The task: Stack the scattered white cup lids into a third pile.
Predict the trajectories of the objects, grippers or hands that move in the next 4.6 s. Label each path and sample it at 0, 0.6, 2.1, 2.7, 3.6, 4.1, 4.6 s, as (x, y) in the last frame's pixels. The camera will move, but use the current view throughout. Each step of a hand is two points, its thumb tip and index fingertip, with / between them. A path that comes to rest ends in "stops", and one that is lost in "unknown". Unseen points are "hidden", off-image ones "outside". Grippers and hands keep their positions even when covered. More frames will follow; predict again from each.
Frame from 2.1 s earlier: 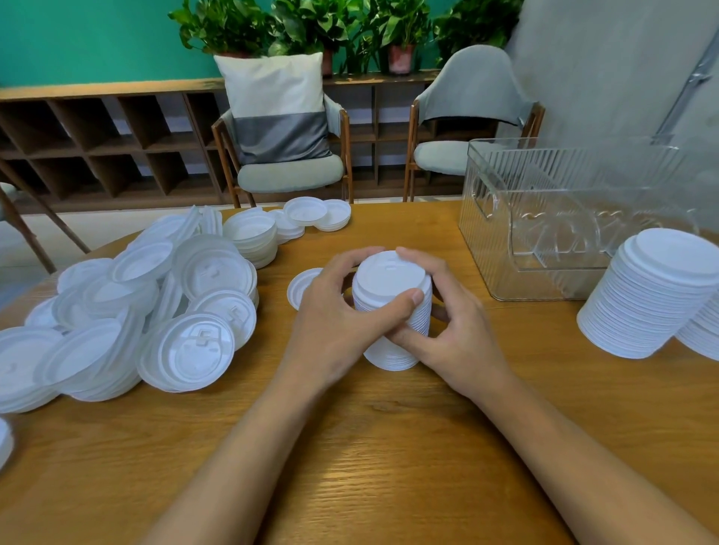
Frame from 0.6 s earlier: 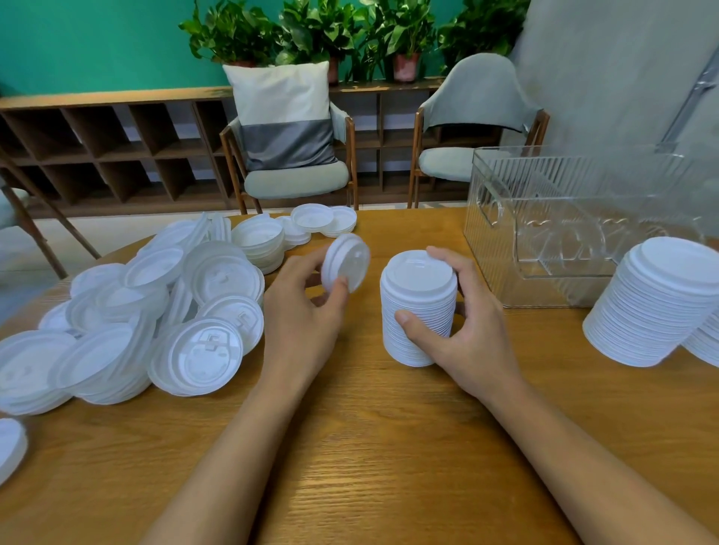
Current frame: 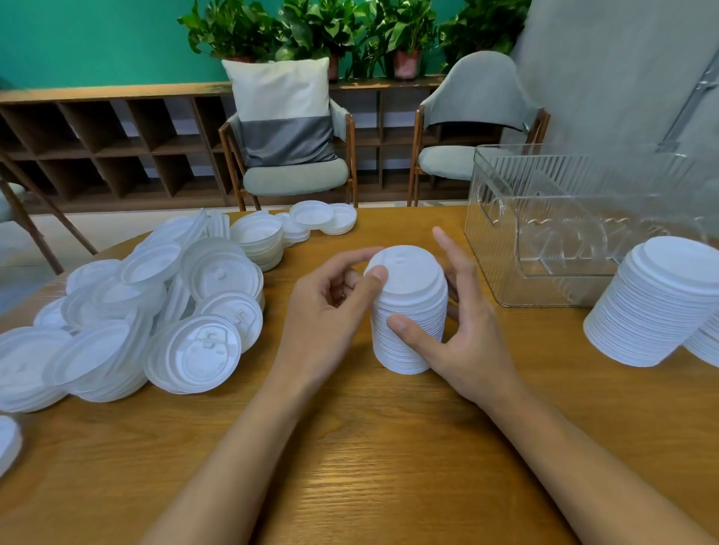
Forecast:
tall stack of white cup lids: (409, 315) (405, 315) (445, 281) (436, 289) (427, 310) (420, 317) (416, 314)
white cup lid: (402, 273) (404, 279) (447, 245) (438, 254) (438, 271) hidden hidden
white cup lid: (311, 212) (311, 212) (315, 210) (313, 264) (390, 268) (406, 277) (414, 274)
white cup lid: (340, 216) (340, 216) (347, 215) (351, 263) (310, 284) stops
left hand: (377, 268)/(385, 252) (413, 294)/(395, 251) (334, 235)/(341, 234) (342, 283)/(337, 292) (363, 257)/(375, 240) (392, 303)/(393, 237) (421, 300)/(405, 246)
right hand: (395, 317)/(433, 233) (394, 321)/(418, 246) (419, 291)/(464, 226) (411, 300)/(448, 235) (407, 311)/(445, 234) (406, 315)/(428, 246) (402, 317)/(429, 247)

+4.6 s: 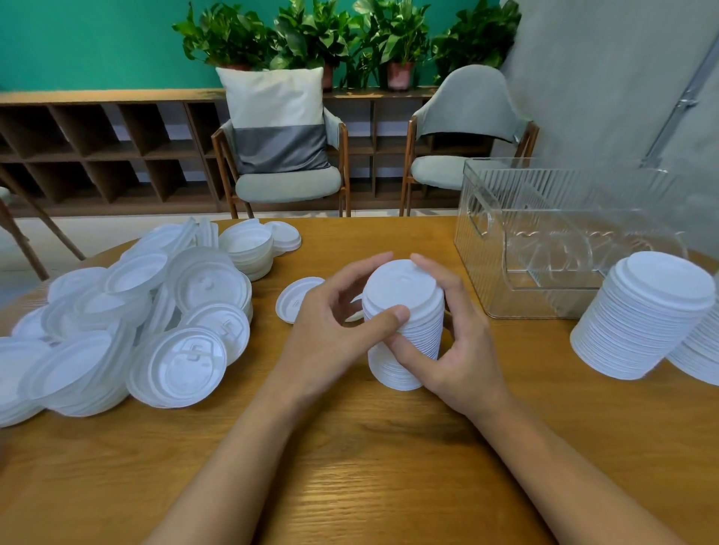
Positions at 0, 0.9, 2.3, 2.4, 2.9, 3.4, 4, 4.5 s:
tall stack of white cup lids: (403, 327) (403, 327) (423, 316) (423, 316) (409, 323) (403, 322) (411, 318) (418, 317)
white cup lid: (401, 288) (403, 289) (424, 280) (424, 281) hidden hidden hidden hidden
white cup lid: (300, 298) (300, 298) (350, 279) (349, 271) (396, 273) (403, 285) (412, 281) (418, 280)
white cup lid: hidden (275, 303) (275, 303) (275, 303) (275, 303) (275, 303) (275, 299) (339, 284)
left hand: (408, 313)/(393, 259) (425, 308)/(404, 265) (342, 287)/(347, 262) (328, 273)/(333, 248) (362, 266)/(368, 248) (414, 299)/(389, 258) (312, 314)/(314, 283) (326, 291)/(340, 271)
right hand: (389, 330)/(417, 260) (398, 336)/(420, 261) (406, 316)/(435, 259) (407, 316)/(435, 259) (394, 322)/(436, 240) (396, 325)/(419, 258) (396, 328)/(425, 259) (401, 325)/(432, 259)

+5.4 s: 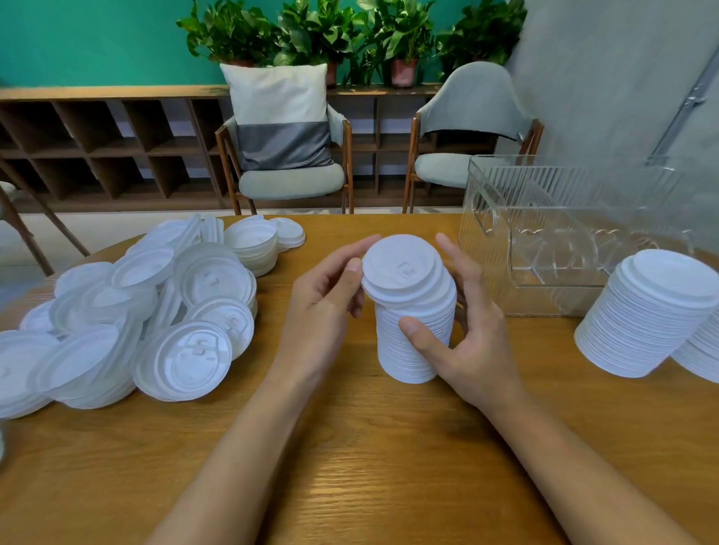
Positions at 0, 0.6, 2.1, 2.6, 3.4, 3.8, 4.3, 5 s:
tall stack of white cup lids: (415, 321) (411, 325) (408, 324) (399, 322) (376, 349) (396, 335) stops
white cup lid: (401, 267) (403, 274) (408, 286) (395, 295) (354, 334) (393, 304) hidden hidden
white cup lid: (193, 358) (193, 358) (193, 358) (193, 358) (243, 333) (322, 260) (387, 290) (394, 295)
left hand: (356, 260)/(375, 241) (403, 300)/(386, 238) (414, 313)/(396, 264) (348, 326)/(345, 295) (239, 369)/(257, 332) (308, 286)/(289, 226) (359, 292)/(375, 259) (417, 317)/(390, 272)
right hand: (404, 316)/(442, 238) (401, 322)/(440, 242) (393, 338)/(420, 265) (371, 351)/(411, 268) (339, 389)/(381, 293) (368, 365)/(406, 277) (373, 340)/(424, 254) (383, 344)/(412, 274)

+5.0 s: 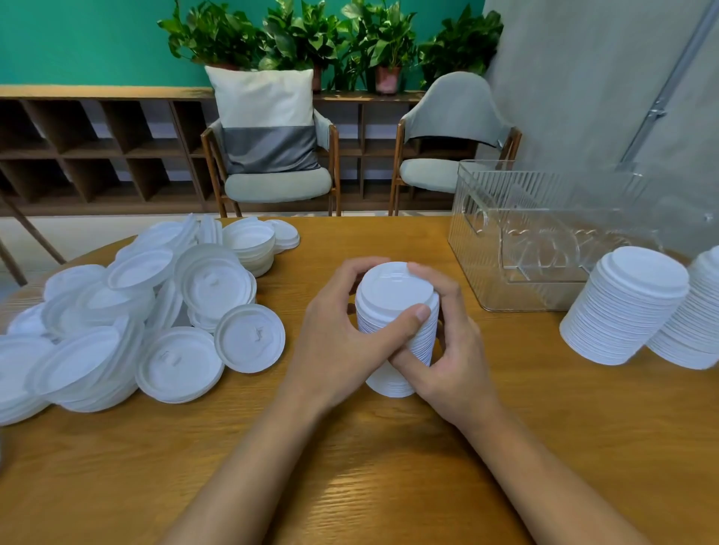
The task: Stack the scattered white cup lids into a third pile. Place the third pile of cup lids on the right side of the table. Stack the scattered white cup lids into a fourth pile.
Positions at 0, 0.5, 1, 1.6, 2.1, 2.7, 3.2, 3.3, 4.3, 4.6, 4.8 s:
tall stack of white cup lids: (397, 330) (394, 325) (487, 315) (528, 301) (531, 299) (537, 301) stops
white cup lid: (397, 291) (395, 289) (501, 277) (545, 263) (550, 261) stops
white cup lid: (249, 337) (249, 337) (249, 337) (249, 337) (249, 337) (249, 337) (249, 337) (249, 337) (225, 348) (294, 348) (340, 343)
white cup lid: (180, 363) (180, 363) (180, 363) (180, 363) (180, 363) (180, 363) (180, 363) (180, 363) (197, 377) (270, 376) (319, 369)
bunch of nested white cup lids: (84, 367) (84, 367) (84, 367) (84, 367) (84, 367) (84, 367) (84, 367) (84, 367) (83, 383) (167, 382) (233, 371)
short stack of white cup lids: (16, 379) (16, 379) (16, 379) (16, 379) (16, 379) (16, 379) (16, 379) (16, 379) (49, 389) (129, 378) (190, 366)
left hand: (423, 310)/(394, 268) (422, 326)/(380, 260) (385, 321)/(399, 339) (381, 319)/(398, 343) (386, 320)/(399, 340) (353, 383)/(357, 371) (139, 396)/(134, 356) (114, 398)/(87, 350) (90, 384)/(86, 333) (189, 383)/(169, 325) (253, 373)/(226, 317)
right hand: (389, 337)/(414, 270) (368, 372)/(423, 267) (459, 349)/(532, 268) (502, 326)/(593, 257) (510, 336)/(624, 263) (403, 379)/(446, 306) (217, 383)/(246, 299) (198, 382)/(225, 302) (189, 354)/(206, 320) (260, 356)/(274, 326) (311, 351)/(323, 325)

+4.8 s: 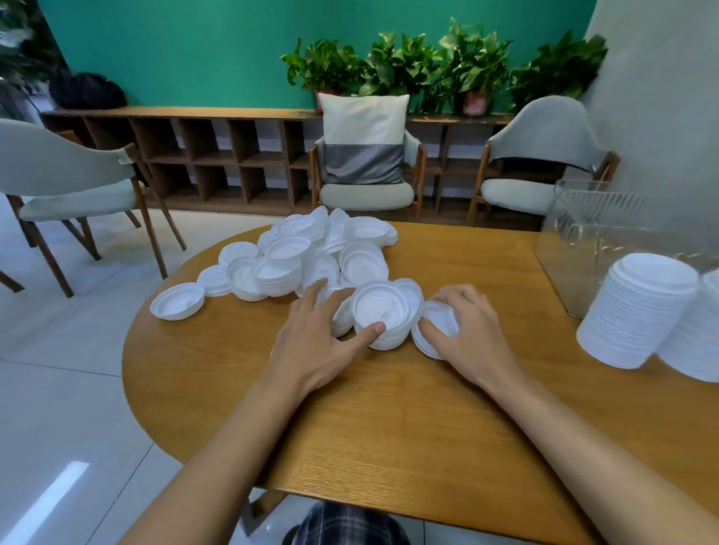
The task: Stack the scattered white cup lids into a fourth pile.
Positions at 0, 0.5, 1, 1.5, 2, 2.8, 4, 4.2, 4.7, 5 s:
white cup lid: (440, 321) (508, 318) (522, 328) (514, 314) (499, 321) (510, 335) (506, 362) (502, 364) hidden hidden
white cup lid: (426, 336) (474, 326) (487, 327) (468, 327) (474, 327) (461, 307) (494, 340) (499, 342) (503, 348) (501, 349)
bunch of nested white cup lids: (385, 312) (433, 291) (449, 285) stops
short stack of white cup lids: (340, 314) (361, 302) (385, 288) stops
left hand: (385, 325)/(360, 285) (433, 310)/(410, 279) (496, 341)/(493, 322) (495, 346)/(485, 307) (500, 347)/(510, 282) (458, 326)/(475, 309) (500, 351)/(496, 309) (493, 350)/(504, 304) (501, 367)/(503, 316) (497, 369)/(500, 316)
right hand: (420, 321)/(428, 305) (473, 321)/(488, 283) (510, 344)/(510, 306) (534, 300)/(520, 298) (505, 339)/(511, 288) (508, 354)/(516, 309) (507, 378)/(506, 316) (506, 380)/(506, 313) (507, 386)/(505, 320) (506, 384)/(503, 325)

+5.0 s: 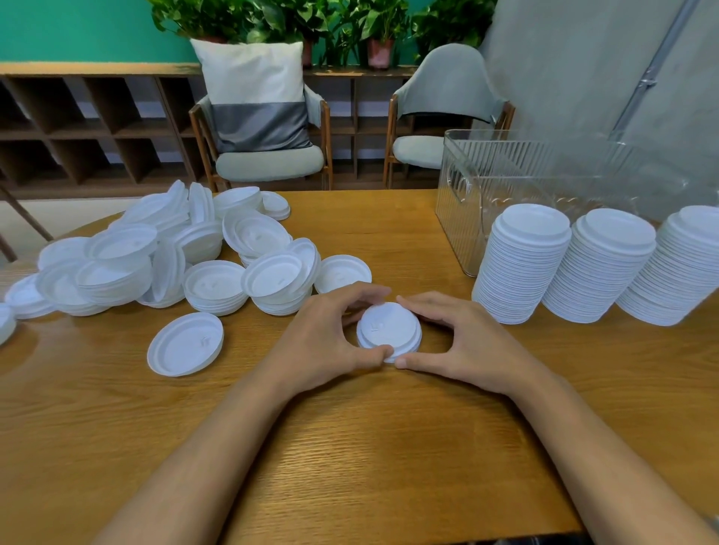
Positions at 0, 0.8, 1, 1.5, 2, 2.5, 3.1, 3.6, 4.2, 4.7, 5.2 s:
white cup lid: (343, 275) (343, 275) (343, 275) (343, 275) (348, 281) (375, 280) (384, 311) (388, 317) (388, 314) (391, 319) (388, 323)
left hand: (387, 351)/(386, 290) (383, 347)/(372, 323) (385, 344)/(375, 326) (347, 310)/(357, 289) (343, 308)/(350, 291) (367, 285)/(361, 253) (408, 325)/(369, 289) (411, 339)/(384, 276) (405, 334)/(376, 263) (377, 342)/(378, 267) (372, 341)/(377, 275)
right hand: (395, 366)/(394, 299) (397, 357)/(392, 300) (397, 357)/(392, 302) (395, 358)/(393, 302) (397, 342)/(396, 290) (390, 345)/(402, 260) (389, 351)/(391, 280) (395, 352)/(390, 291) (390, 353)/(391, 284) (394, 363)/(391, 282) (391, 366)/(389, 286)

